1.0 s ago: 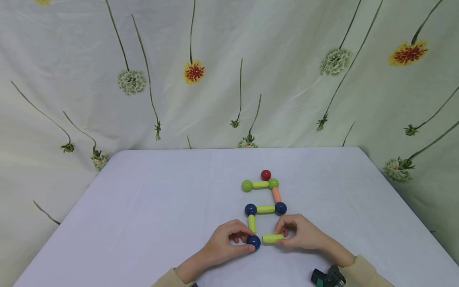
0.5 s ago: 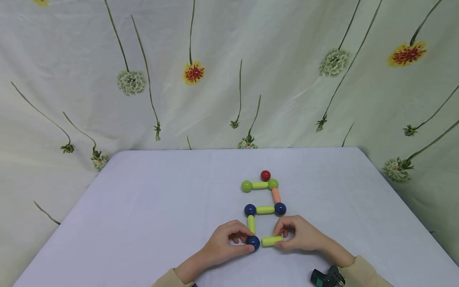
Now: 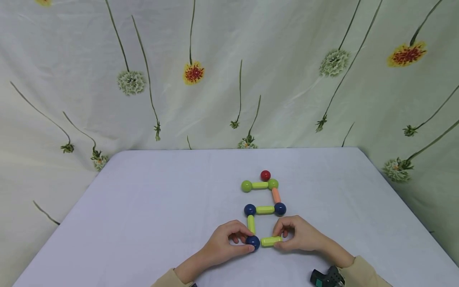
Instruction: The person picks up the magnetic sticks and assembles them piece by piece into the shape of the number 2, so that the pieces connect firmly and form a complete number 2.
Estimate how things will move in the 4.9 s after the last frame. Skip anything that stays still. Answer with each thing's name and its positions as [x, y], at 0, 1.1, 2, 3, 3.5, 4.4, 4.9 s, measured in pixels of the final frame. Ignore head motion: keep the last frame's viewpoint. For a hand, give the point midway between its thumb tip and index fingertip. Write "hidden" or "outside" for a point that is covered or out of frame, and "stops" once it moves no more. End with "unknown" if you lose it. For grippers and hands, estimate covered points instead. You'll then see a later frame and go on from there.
right hand: [265, 241] [264, 240] [267, 222] [263, 176] [258, 172] [254, 173] [259, 172]

